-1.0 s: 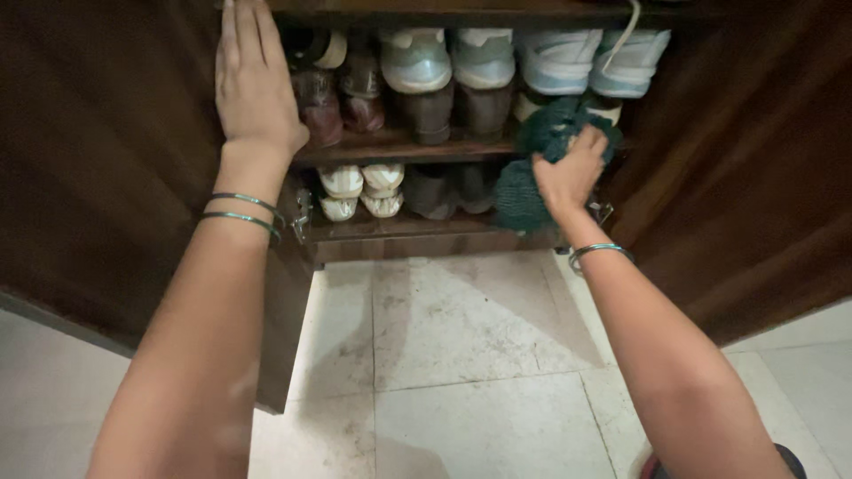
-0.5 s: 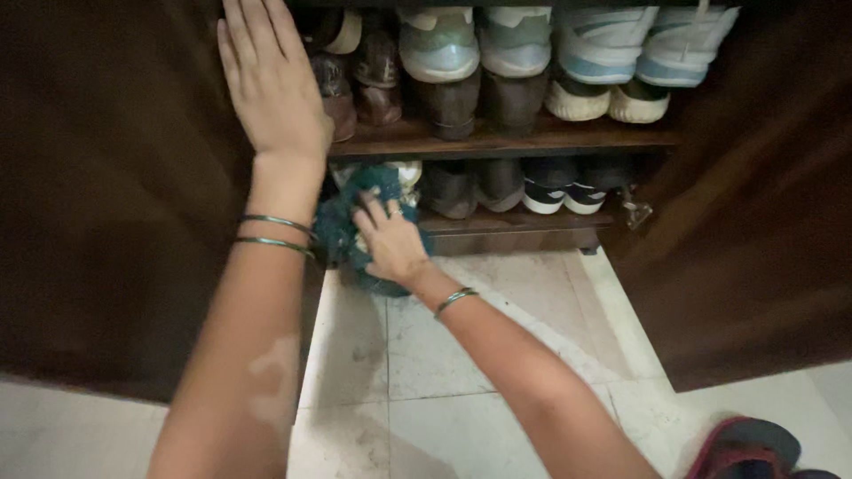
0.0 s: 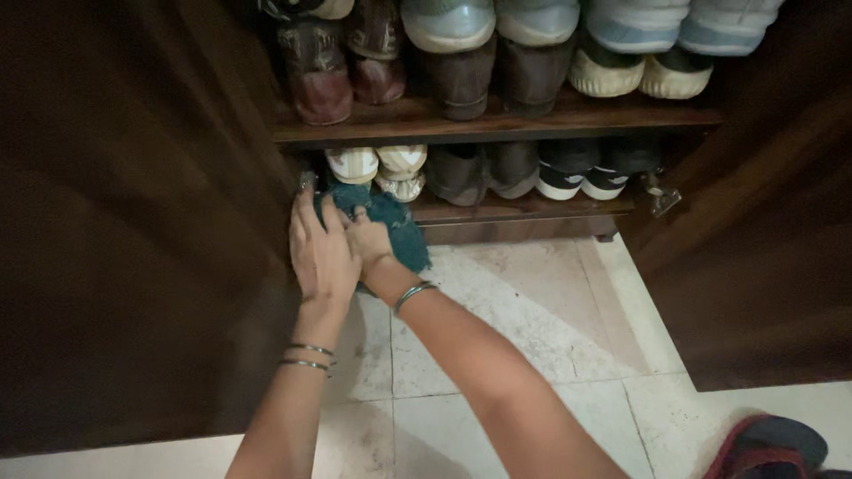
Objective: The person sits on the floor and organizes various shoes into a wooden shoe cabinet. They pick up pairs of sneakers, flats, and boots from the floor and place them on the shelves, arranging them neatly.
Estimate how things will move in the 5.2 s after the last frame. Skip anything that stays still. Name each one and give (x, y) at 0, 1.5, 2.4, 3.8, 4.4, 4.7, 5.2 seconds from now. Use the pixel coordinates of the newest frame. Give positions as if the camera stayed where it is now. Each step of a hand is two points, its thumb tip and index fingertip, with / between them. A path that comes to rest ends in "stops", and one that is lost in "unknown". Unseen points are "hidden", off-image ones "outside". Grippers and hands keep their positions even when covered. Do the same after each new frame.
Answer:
dark green cleaning cloth: (382, 233) (601, 248) (550, 344) (546, 403) (530, 406) stops
left hand: (348, 234)/(327, 194) (360, 273)/(356, 218) (368, 267)/(357, 222) (519, 409)/(521, 351) (521, 455)/(522, 381) (518, 448)/(514, 380) (519, 438)/(504, 376)
right hand: (341, 250)/(334, 216) (599, 255)/(597, 208) (532, 313)/(523, 278) (570, 417)/(539, 356) (558, 452)/(532, 383) (545, 445)/(525, 379) (524, 439)/(517, 374)

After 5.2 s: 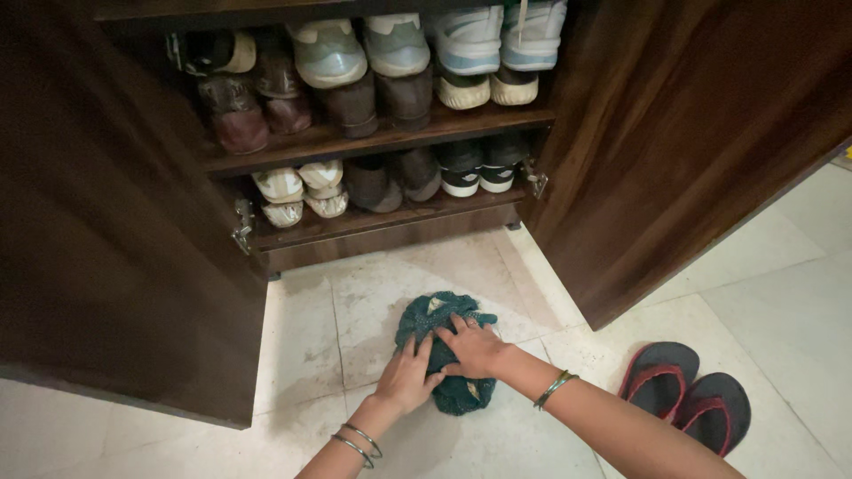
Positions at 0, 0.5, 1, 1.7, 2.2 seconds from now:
left hand: (442, 373)/(426, 328) (407, 295)/(372, 246) (375, 279)/(369, 304) (335, 269)/(349, 330) (337, 269)/(347, 330)
right hand: (446, 374)/(437, 326) (409, 297)/(411, 242) (413, 272)/(421, 276) (431, 260)/(438, 321) (436, 258)/(442, 319)

